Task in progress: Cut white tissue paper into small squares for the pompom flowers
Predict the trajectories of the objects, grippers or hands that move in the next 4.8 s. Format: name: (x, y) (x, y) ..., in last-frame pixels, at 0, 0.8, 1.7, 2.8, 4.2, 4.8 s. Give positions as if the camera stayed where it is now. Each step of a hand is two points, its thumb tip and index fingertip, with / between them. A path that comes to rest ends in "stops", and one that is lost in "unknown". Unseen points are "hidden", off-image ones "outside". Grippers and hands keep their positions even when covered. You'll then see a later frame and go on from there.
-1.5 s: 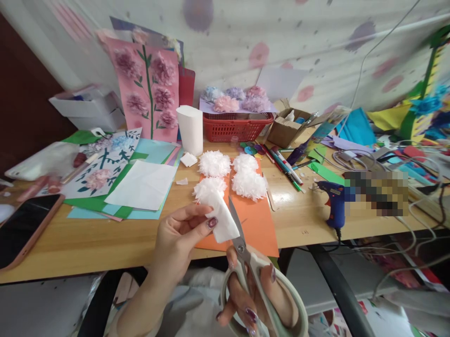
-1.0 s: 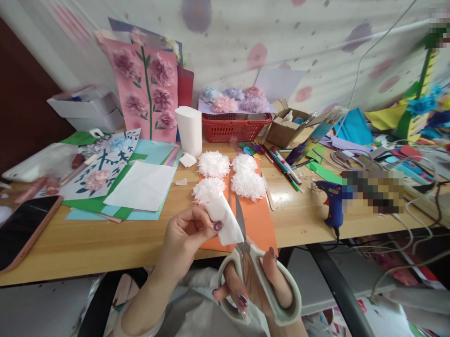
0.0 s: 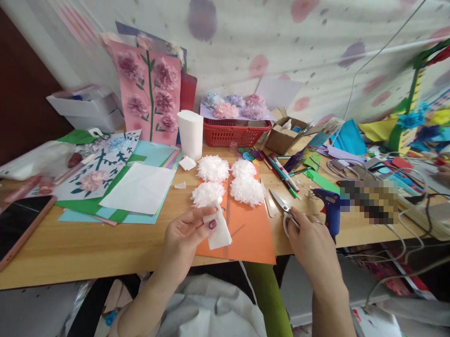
scissors with pale handles: (289, 214) (292, 217) (292, 217) (291, 218) hidden (242, 276)
small folded white tissue piece: (218, 227) (222, 241) (231, 242) (220, 226) (202, 210) (206, 212)
left hand: (217, 219)/(212, 211) (231, 236)/(213, 211) (218, 251)/(235, 250) (216, 229)/(215, 223) (200, 209)/(198, 213) (199, 211)/(197, 209)
right hand: (294, 219)/(288, 211) (226, 244)/(216, 247) (248, 237)/(230, 233) (292, 226)/(290, 220) unknown

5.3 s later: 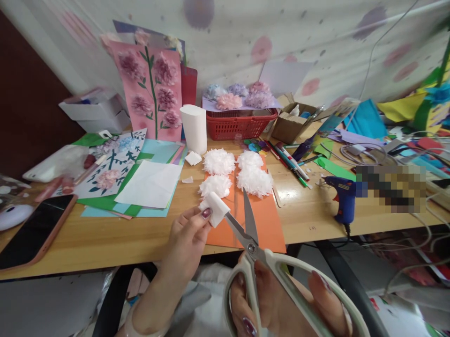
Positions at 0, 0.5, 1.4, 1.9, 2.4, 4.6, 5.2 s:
scissors with pale handles: (256, 260) (263, 260) (263, 267) hidden hidden (263, 275) (253, 264)
small folded white tissue piece: (215, 209) (219, 210) (220, 212) (256, 252) hidden (239, 238) (231, 223)
left hand: (217, 209)/(210, 209) (215, 208)/(211, 207) (219, 214)/(207, 227) (234, 251)/(240, 259) (237, 281)/(263, 286) (229, 237)/(232, 245) (224, 223)/(226, 231)
right hand: (318, 274)/(248, 299) (303, 262)/(243, 293) (319, 273)/(250, 294) unknown

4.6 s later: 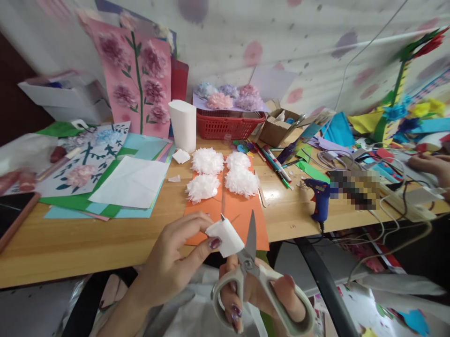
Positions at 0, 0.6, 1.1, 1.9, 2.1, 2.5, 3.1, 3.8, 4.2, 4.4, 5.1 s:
scissors with pale handles: (250, 273) (240, 262) (268, 235) (273, 207) (274, 207) (274, 207) (279, 205) stops
small folded white tissue piece: (226, 237) (219, 223) (201, 197) (180, 155) (184, 154) (184, 154) (180, 154) stops
large white tissue sheet: (131, 183) (131, 183) (131, 183) (131, 183) (131, 183) (131, 183) (131, 183) (134, 179) hidden hidden (219, 222)
left hand: (216, 237)/(219, 244) (211, 223)/(213, 230) (195, 200)/(194, 207) (176, 153)/(173, 148) (175, 161)/(184, 154) (172, 163)/(186, 159) (124, 174)/(116, 177) (124, 167)/(119, 169) (128, 159)/(125, 157) (164, 172)/(162, 169) (202, 214)/(202, 199)
right hand: (292, 276)/(229, 292) (257, 253)/(229, 274) (255, 236)/(254, 242) (276, 212)/(272, 211) (275, 211)/(272, 211) (276, 211)/(272, 210) (281, 207)/(277, 207) (271, 218)/(269, 214) (243, 214)/(267, 181) (214, 212)/(231, 161) (242, 211)/(230, 205)

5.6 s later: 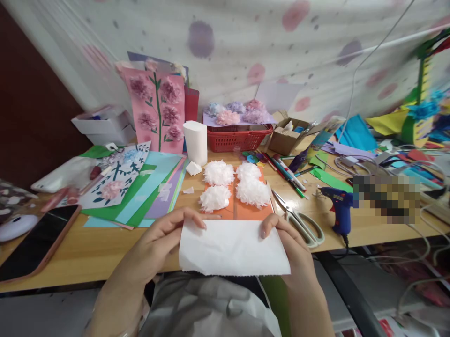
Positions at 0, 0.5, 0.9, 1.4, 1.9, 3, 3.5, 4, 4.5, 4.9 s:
large white tissue sheet: (233, 247) (235, 235) (237, 251) (243, 265) (247, 280) (262, 300) (246, 271) (245, 272) (250, 271) (245, 269)
left hand: (196, 223)/(199, 224) (204, 211)/(203, 203) (201, 218)/(184, 223) (209, 229)/(200, 223) (219, 251)/(218, 253) (254, 280)/(256, 276) (235, 239)/(232, 241) (233, 241)/(237, 243) (235, 249)/(235, 256) (236, 247)/(237, 250)
right hand: (266, 226)/(265, 238) (262, 229)/(256, 214) (262, 252)/(247, 248) (261, 266)/(255, 243) (260, 271)/(255, 251) (265, 276)/(259, 279) (273, 254)/(264, 234) (254, 254)/(241, 260) (256, 251)/(246, 268) (249, 259)/(234, 262)

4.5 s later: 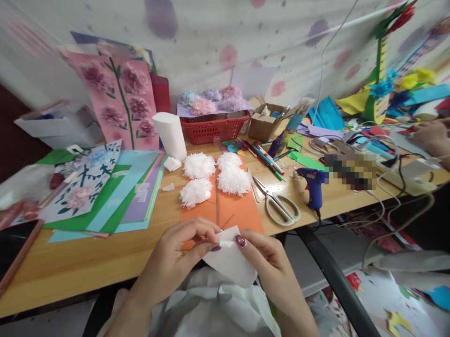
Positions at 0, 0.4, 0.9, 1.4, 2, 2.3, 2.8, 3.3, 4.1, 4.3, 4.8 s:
large white tissue sheet: (231, 257) (226, 256) (224, 260) (222, 264) (223, 259) (227, 258) (234, 253) (232, 254) (228, 243) (230, 239) (231, 234)
left hand: (214, 239)/(214, 246) (215, 237)/(216, 240) (220, 234)/(219, 236) (219, 234)/(217, 237) (224, 234)/(213, 214) (215, 225)/(203, 210) (221, 222)/(222, 243) (226, 223)/(224, 235) (240, 237)/(232, 229) (236, 244)/(231, 237) (225, 227)/(225, 251)
right hand: (235, 237)/(227, 255) (228, 246)/(215, 252) (229, 248)/(213, 246) (231, 246)/(215, 251) (231, 239)/(225, 250) (245, 240)/(238, 248) (251, 230)/(245, 234) (249, 220)/(243, 228) (242, 200)/(247, 218) (248, 197)/(251, 214) (249, 195)/(251, 212)

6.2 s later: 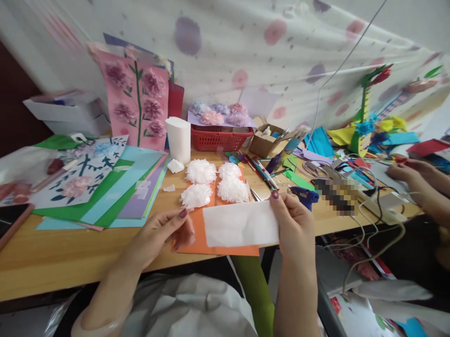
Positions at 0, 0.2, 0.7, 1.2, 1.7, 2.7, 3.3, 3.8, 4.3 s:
large white tissue sheet: (241, 225) (245, 217) (232, 212) (225, 237) (228, 249) (222, 250) (222, 248) (217, 259) (223, 248)
left hand: (193, 214)/(191, 231) (209, 221)/(203, 214) (223, 210)/(219, 200) (221, 223)/(218, 235) (211, 226)/(198, 229) (214, 229)/(207, 237) (213, 229)/(202, 234) (213, 226)/(193, 227) (219, 236)/(201, 220)
right hand: (271, 192)/(270, 211) (274, 189)/(271, 207) (271, 202)/(265, 220) (233, 244)/(230, 232) (244, 227)/(236, 239) (247, 232)/(234, 239) (250, 227)/(235, 243) (239, 224)/(231, 241) (252, 213)/(241, 230)

